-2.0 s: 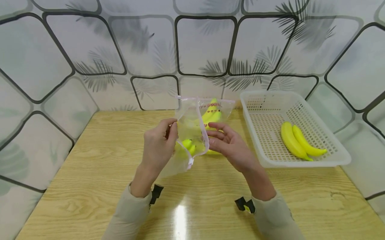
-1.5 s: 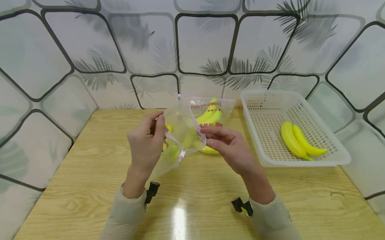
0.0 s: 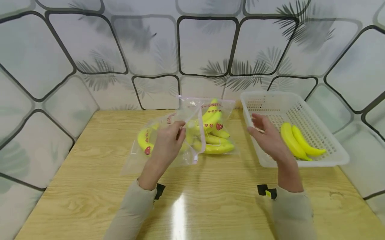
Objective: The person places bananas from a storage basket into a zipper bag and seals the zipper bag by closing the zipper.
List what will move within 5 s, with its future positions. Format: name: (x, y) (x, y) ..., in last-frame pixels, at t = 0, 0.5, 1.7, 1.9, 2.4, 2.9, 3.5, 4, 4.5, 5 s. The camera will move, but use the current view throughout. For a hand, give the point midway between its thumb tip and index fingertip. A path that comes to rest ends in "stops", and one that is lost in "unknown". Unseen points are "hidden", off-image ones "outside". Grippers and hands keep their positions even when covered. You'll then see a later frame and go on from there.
yellow banana: (291, 142) (288, 135) (280, 138) (274, 140) (274, 137) (273, 129) (277, 132) (268, 133) (273, 122) (255, 117)
right hand: (250, 121) (286, 134) (273, 152) (274, 152) (273, 145) (278, 131) (275, 136) (282, 139) (291, 121) (273, 118)

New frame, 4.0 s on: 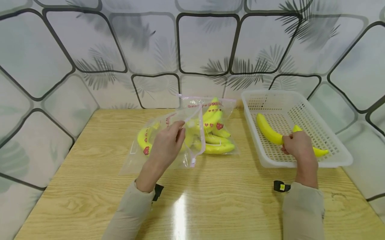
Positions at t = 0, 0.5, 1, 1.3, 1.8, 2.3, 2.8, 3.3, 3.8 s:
yellow banana: (269, 133) (275, 122) (256, 117) (225, 131) (205, 137) (198, 138) (197, 140) (193, 143) (183, 144)
right hand: (284, 138) (293, 121) (275, 118) (251, 126) (224, 132) (216, 138) (214, 140) (209, 142) (203, 142)

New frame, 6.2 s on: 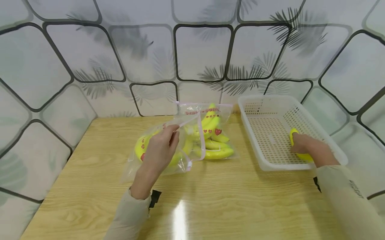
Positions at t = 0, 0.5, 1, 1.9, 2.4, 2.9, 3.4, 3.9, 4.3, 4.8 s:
yellow banana: hidden hidden (279, 117) (207, 146) (202, 150) (200, 151) (193, 155) (189, 154) (187, 155) (185, 155)

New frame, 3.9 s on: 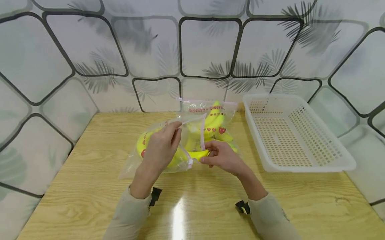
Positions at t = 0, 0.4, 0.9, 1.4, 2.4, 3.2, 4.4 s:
clear zipper bag with pink print: (165, 145) (165, 145) (165, 145) (167, 146) (150, 129) (164, 138) (170, 142)
left hand: (181, 128) (181, 128) (181, 128) (180, 128) (127, 97) (149, 119) (143, 153)
right hand: (200, 155) (203, 151) (201, 152) (199, 147) (167, 105) (195, 123) (189, 145)

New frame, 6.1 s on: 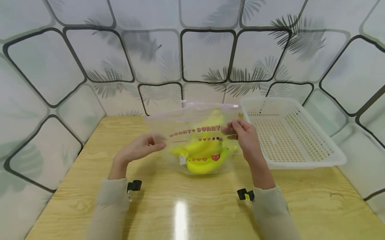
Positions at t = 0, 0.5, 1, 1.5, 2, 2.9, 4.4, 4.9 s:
clear zipper bag with pink print: (196, 138) (201, 142) (203, 143) (202, 143) (202, 145) (194, 143) (195, 146) (199, 146)
left hand: (166, 144) (169, 123) (166, 118) (161, 111) (215, 121) (235, 128) (225, 125) (224, 125)
right hand: (229, 123) (239, 120) (245, 119) (245, 119) (247, 120) (239, 129) (237, 126) (232, 127)

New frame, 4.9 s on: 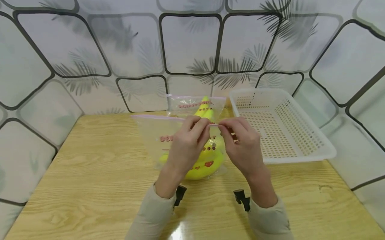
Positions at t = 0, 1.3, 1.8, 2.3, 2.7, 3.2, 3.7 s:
clear zipper bag with pink print: (185, 147) (192, 147) (198, 148) (201, 149) (201, 148) (198, 145) (195, 137)
left hand: (210, 125) (200, 124) (199, 125) (183, 121) (164, 117) (153, 115) (151, 128)
right hand: (219, 126) (216, 128) (213, 128) (214, 129) (217, 127) (241, 115) (227, 139)

